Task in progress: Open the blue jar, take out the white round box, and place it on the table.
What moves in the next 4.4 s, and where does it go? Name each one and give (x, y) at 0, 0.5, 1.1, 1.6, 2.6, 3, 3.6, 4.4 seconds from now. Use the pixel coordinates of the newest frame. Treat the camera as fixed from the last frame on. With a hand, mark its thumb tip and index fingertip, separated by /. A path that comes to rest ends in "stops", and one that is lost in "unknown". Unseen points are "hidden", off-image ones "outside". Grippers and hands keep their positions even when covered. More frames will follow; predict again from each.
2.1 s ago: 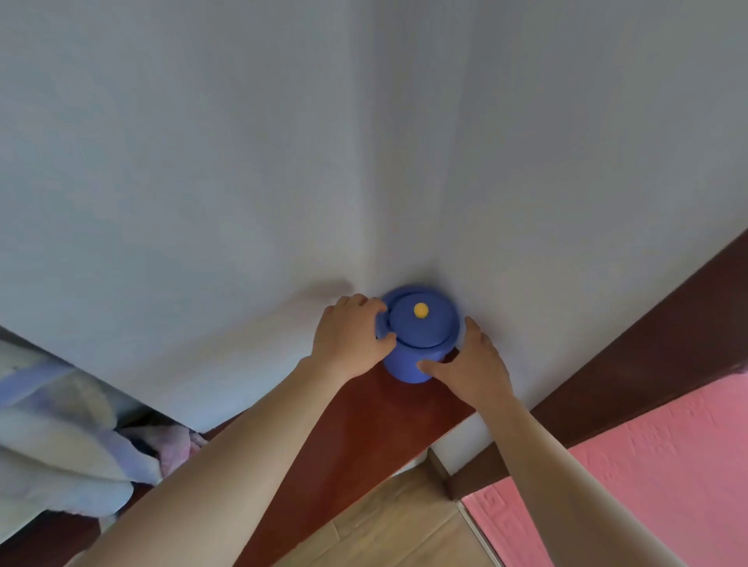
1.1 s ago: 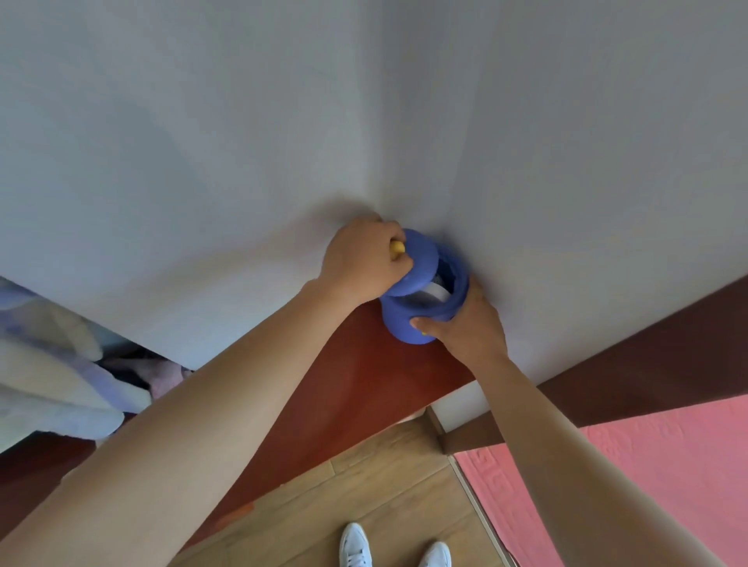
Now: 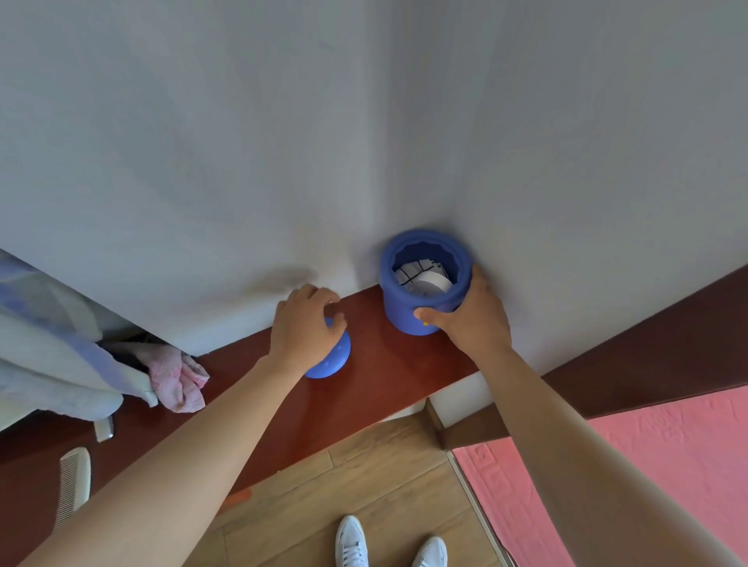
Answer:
blue jar lid with yellow knob: (326, 351) (326, 351) (326, 351) (326, 351) (326, 351) (326, 351) (325, 345) (437, 259)
white round box: (430, 283) (430, 283) (442, 276) (369, 247) (240, 377) stops
left hand: (339, 314)/(336, 301) (434, 272)/(433, 266) (443, 271)/(433, 274) (363, 248)/(360, 234) (229, 371)/(234, 373) (255, 355)/(251, 341) (316, 338)/(323, 331) (426, 250)/(432, 245)

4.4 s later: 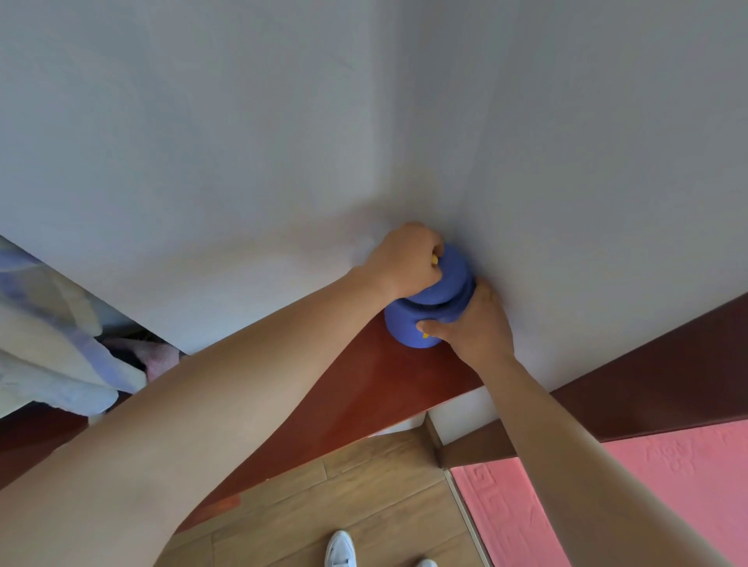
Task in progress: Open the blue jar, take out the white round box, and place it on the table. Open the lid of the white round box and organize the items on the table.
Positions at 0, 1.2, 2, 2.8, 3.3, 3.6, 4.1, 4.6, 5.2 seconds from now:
white round box: (237, 383) (237, 383) (237, 383) (232, 385) (212, 403) (163, 443) (118, 473) (113, 470) (109, 474)
left hand: (428, 262)/(434, 258) (420, 277)/(427, 258) (244, 382)/(241, 353) (228, 401)/(226, 377) (221, 421)/(211, 389) (176, 460)/(166, 427) (139, 483)/(139, 446) (149, 472)/(132, 449) (155, 474)/(138, 436)
right hand: (412, 325)/(447, 284) (412, 325)/(448, 282) (312, 373)/(322, 334) (254, 403)/(261, 364) (243, 417)/(240, 370) (198, 453)/(197, 401) (162, 479)/(171, 430) (161, 472)/(161, 415) (144, 479)/(151, 436)

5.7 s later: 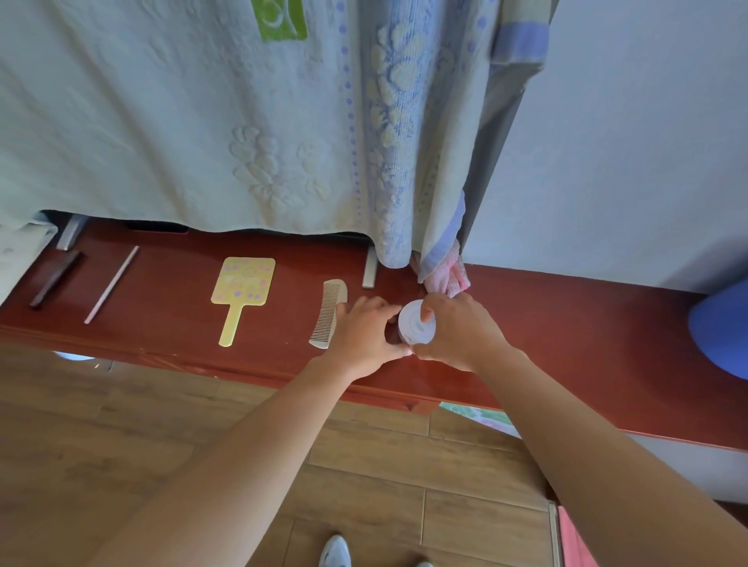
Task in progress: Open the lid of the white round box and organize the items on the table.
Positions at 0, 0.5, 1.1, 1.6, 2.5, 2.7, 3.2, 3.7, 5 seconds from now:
white round box: (417, 323) (425, 310) (448, 315) (448, 308) (435, 315) (429, 310) (427, 324) (421, 323) (436, 313)
left hand: (415, 347)/(405, 312) (439, 339)/(427, 285) (455, 340)/(455, 285) (451, 335)/(447, 288) (446, 293)/(434, 274) (437, 277)/(428, 269) (412, 264)/(420, 266) (423, 260)/(429, 261) (260, 311)/(256, 279)
right hand: (416, 349)/(423, 312) (416, 317)/(425, 283) (448, 315)/(439, 290) (442, 303)/(444, 290) (453, 290)/(432, 303) (449, 298)/(433, 299) (455, 324)/(442, 311) (451, 323)/(441, 312) (380, 303)/(381, 278)

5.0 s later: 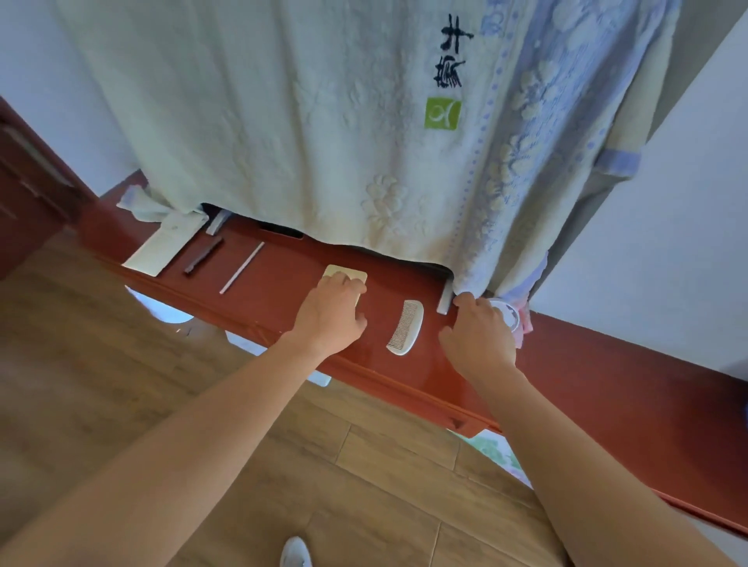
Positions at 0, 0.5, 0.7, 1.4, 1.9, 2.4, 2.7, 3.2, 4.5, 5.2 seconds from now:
thin silver-pink makeup pencil: (242, 268) (242, 268) (242, 268) (242, 268) (242, 268) (231, 251) (228, 234) (227, 221) (139, 213) (139, 213)
small silver-pink pencil cap: hidden hidden hidden hidden hidden hidden hidden (222, 253) (244, 275) (244, 275)
dark brown makeup pen: (203, 255) (203, 255) (203, 255) (203, 255) (203, 255) (203, 255) (203, 255) (203, 255) (203, 255) (219, 238)
left hand: (363, 312)/(362, 286) (216, 274)/(221, 250) (170, 257)/(176, 235) (166, 239)/(172, 227) (215, 248)/(221, 241) (231, 258)/(231, 265) (235, 260)/(235, 267) (229, 258)/(205, 263) (224, 268)/(207, 267) (221, 255)/(212, 258)
right hand: (457, 326)/(461, 306) (308, 291)/(323, 271) (255, 274)/(270, 261) (231, 248)/(242, 242) (243, 254)/(259, 258) (253, 251)/(249, 264) (260, 243)/(251, 249) (279, 238)/(270, 241) (276, 255)/(278, 263) (231, 229)/(232, 241)

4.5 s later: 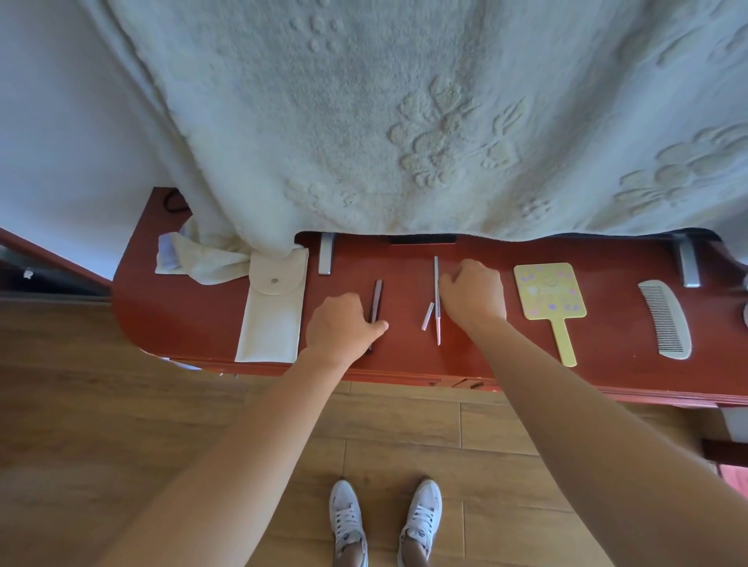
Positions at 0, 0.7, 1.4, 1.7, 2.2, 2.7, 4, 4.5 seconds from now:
dark brown makeup pen: (374, 313) (390, 284) (384, 284) (357, 295) (351, 289) (358, 286) (369, 279) (369, 279)
dark brown pen cap: hidden hidden hidden (419, 241) (390, 286) stops
cream snap-button pouch: (272, 305) (272, 305) (272, 305) (272, 305) (272, 305) (272, 305) (285, 302) (296, 304)
left hand: (386, 317)/(361, 324) (395, 305)/(380, 312) (378, 309)/(353, 320) (363, 310)/(333, 322) (370, 298)/(349, 291) (366, 291)/(347, 291) (257, 298)/(252, 305) (269, 270)/(270, 261)
right hand: (454, 277)/(454, 285) (392, 263)/(394, 278) (407, 256)/(398, 271) (410, 241)/(397, 250) (380, 295)/(402, 287) (381, 284)/(403, 280) (300, 296)/(310, 287) (311, 306)/(307, 293)

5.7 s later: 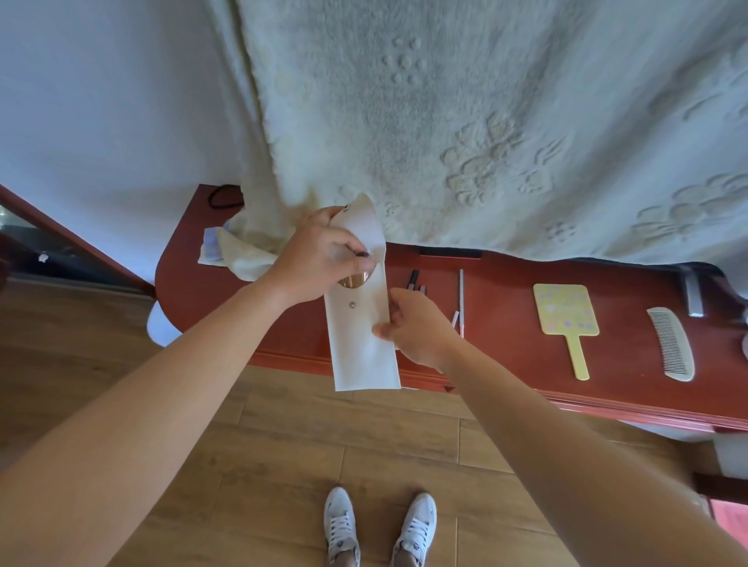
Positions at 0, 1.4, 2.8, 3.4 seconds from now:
cream snap-button pouch: (359, 318) (366, 319) (331, 305) (332, 300)
makeup brush: (360, 260) (277, 300) hidden hidden
left hand: (373, 263)/(368, 258) (268, 317)/(268, 320) (316, 286)/(312, 283) (317, 281)/(315, 280)
right hand: (374, 327)/(369, 309) (380, 319)/(378, 303) (355, 300)/(358, 306) (356, 297)/(363, 302)

